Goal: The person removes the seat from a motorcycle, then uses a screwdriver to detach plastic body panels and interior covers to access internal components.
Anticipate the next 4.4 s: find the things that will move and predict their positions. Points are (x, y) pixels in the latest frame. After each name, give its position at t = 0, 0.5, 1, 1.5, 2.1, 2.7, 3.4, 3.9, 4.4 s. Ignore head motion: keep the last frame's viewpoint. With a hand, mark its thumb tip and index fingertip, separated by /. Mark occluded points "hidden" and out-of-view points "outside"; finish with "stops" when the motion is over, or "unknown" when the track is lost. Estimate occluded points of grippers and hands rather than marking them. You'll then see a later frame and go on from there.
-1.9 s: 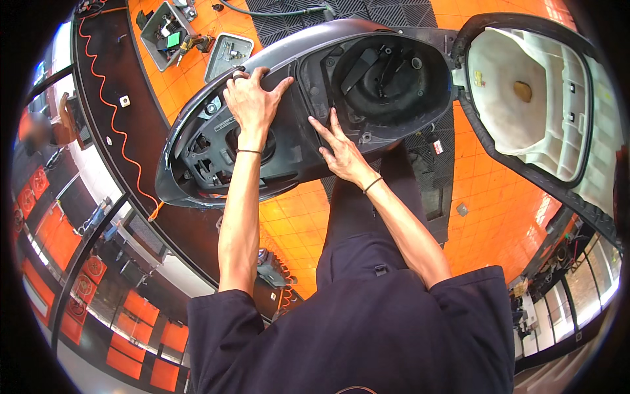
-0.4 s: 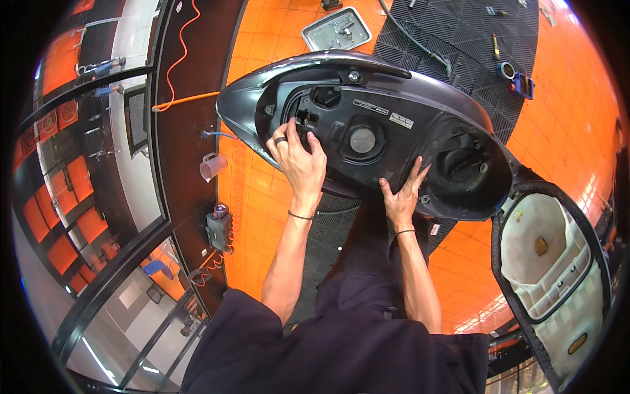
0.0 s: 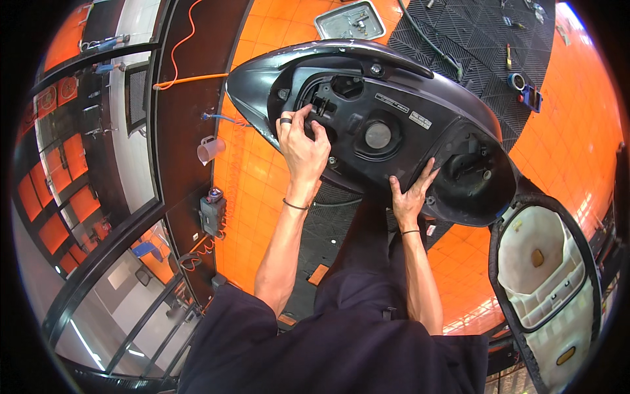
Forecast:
left hand: (315, 122)/(310, 109) (335, 105)/(320, 81) (334, 104)/(311, 92) (339, 105)/(311, 90) (391, 114)/(339, 98) (390, 98)/(374, 79) (449, 121)/(457, 98) (443, 115)/(453, 96) (455, 136)/(470, 125)
right hand: (387, 177)/(435, 159) (390, 177)/(437, 160) (382, 184)/(431, 166) (382, 185)/(434, 165) (402, 178)/(446, 162) (392, 179)/(438, 164) (381, 176)/(423, 156) (483, 177)/(489, 168) (477, 172)/(478, 162)

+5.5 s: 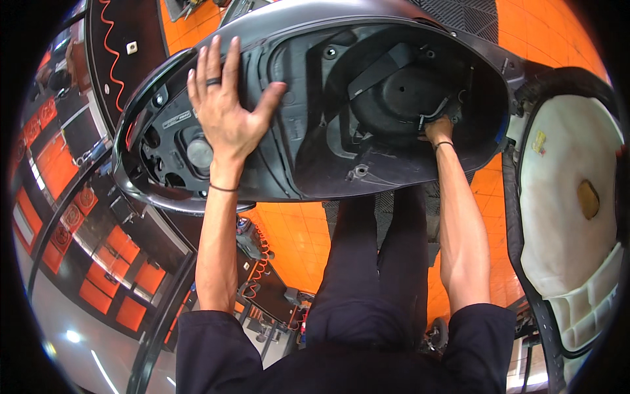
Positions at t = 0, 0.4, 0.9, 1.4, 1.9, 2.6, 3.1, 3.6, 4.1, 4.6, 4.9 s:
left hand: (275, 80)/(238, 38) (285, 77)/(245, 46) (291, 69)/(255, 43) (298, 76)/(263, 50) (295, 68)/(261, 50) (305, 56)/(286, 40) (299, 56)/(281, 40) (295, 68)/(279, 53) (292, 55)/(275, 34) (302, 75)/(304, 64) (301, 160)/(307, 147)
right hand: (422, 121)/(428, 115) (431, 132)/(436, 131) (317, 3)/(324, 3) (328, 14)/(330, 9) (349, 3)/(353, 3) (317, 12)/(330, 16) outside/(326, 0) (310, 1)/(316, 2) (353, 19)/(352, 20) (311, 168)/(317, 169) (308, 177)/(316, 178)

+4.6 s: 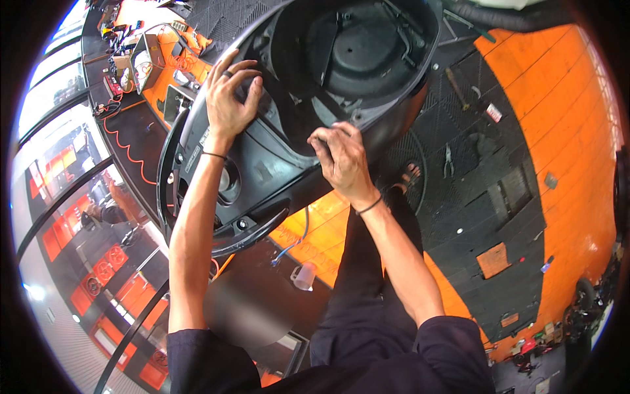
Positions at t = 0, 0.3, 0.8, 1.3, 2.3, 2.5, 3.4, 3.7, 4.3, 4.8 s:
green-handled screwdriver: (474, 28) (474, 28) (474, 28) (474, 28) (474, 28) (474, 28) (474, 28) (474, 28) (482, 91) (481, 120)
small metal screw: hidden hidden (326, 179) (319, 172) (311, 165) hidden hidden hidden hidden hidden
left hand: (261, 80)/(259, 74) (306, 143)/(303, 129) (298, 130)/(299, 127) (307, 127)/(303, 124) (301, 130)/(301, 127) (292, 133)/(295, 131) (291, 141)/(296, 140) (281, 156)/(285, 148) (275, 174)/(264, 171) (305, 144)/(299, 142)
right hand: (314, 140)/(317, 136) (312, 145)/(316, 138) (321, 185)/(328, 179) (324, 171)/(329, 167) (306, 170)/(313, 172) (302, 169)/(309, 171) (306, 177)/(304, 191) (438, 135)/(434, 143) (490, 47)/(487, 31) (482, 132)/(492, 127)

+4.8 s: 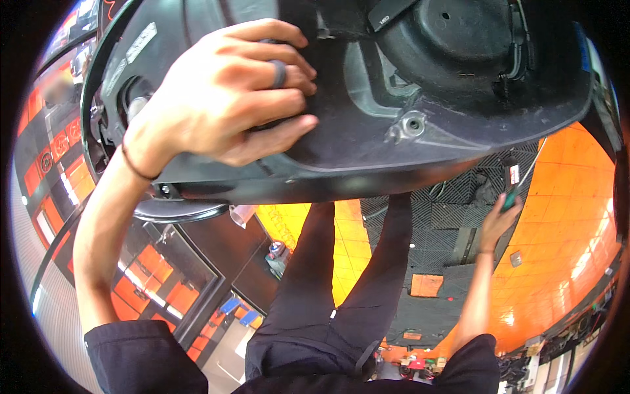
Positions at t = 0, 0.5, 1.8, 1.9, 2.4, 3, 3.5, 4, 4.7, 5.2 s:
green-handled screwdriver: (517, 189) (262, 323) (264, 336) (266, 333) (264, 383) (288, 305) (300, 309) (302, 300) (311, 302) (296, 306)
small metal screw: hidden (313, 158) (309, 154) (310, 151) (304, 160) (296, 173) hidden hidden (288, 186) (290, 187)
left hand: (299, 112)/(290, 103) (303, 177)/(329, 130) (309, 170)/(327, 115) (310, 170)/(328, 118) (295, 181)/(311, 173) (311, 176)/(339, 166) (312, 165)/(314, 149) (313, 164)/(328, 153) (322, 172)/(401, 170) (320, 164)/(409, 133)
right hand: (505, 195)/(516, 196) (294, 283)/(323, 276) (301, 284)/(319, 279) (301, 286)/(326, 272) (298, 308)/(325, 300) (326, 331)/(339, 309) (316, 338)/(344, 330) (319, 343)/(349, 322) (326, 343)/(355, 335) (317, 329)/(342, 331)

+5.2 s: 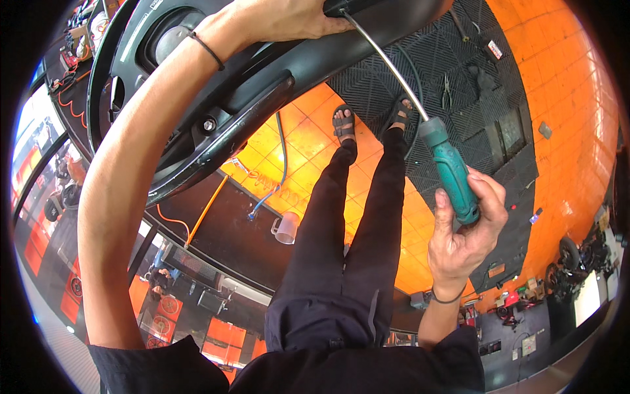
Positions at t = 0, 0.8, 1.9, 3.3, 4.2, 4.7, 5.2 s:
green-handled screwdriver: (419, 110) (414, 110) (473, 177) (478, 86) (467, 124) (481, 131) (491, 129)
left hand: (350, 25)/outside (345, 24)/outside (359, 18)/outside outside outside outside outside
right hand: (449, 186)/(473, 169) (472, 166)/(427, 168) (477, 210)/(462, 197) (472, 85)/(469, 89) (461, 127)/(456, 129) (474, 131)/(469, 131) (485, 129)/(480, 128)

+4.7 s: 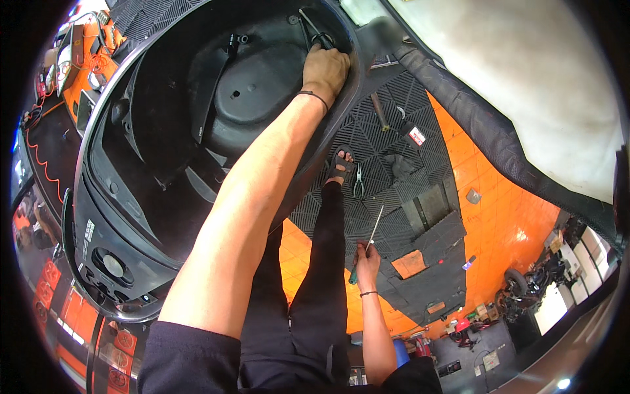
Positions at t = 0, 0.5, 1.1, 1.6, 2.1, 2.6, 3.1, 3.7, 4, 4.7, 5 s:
green-handled screwdriver: (369, 244) (374, 249) (349, 247) (366, 250) (378, 263) (150, 58) hidden outside hidden (65, 87) (71, 104)
small metal screw: hidden hidden hidden hidden hidden (116, 133) (130, 94) (129, 92) (131, 91) (112, 125) (111, 147)
L-shaped metal socket wrench: hidden hidden (285, 29) (284, 49) hidden hidden hidden hidden hidden hidden hidden
left hand: (338, 63)/(337, 70) (341, 70)/(336, 79) (317, 54)/(313, 55) (330, 57)/(322, 62) (286, 90)/(284, 91) (100, 113)/(115, 96) (115, 101)/(115, 84) (111, 104)/(110, 82) (112, 103)/(112, 83) (97, 133)/(100, 121) (100, 154)/(102, 141)
right hand: (360, 245)/(357, 244) (366, 250)/(363, 247) (338, 249)/(337, 245) (356, 251)/(354, 247) (359, 299)/(372, 273) unknown

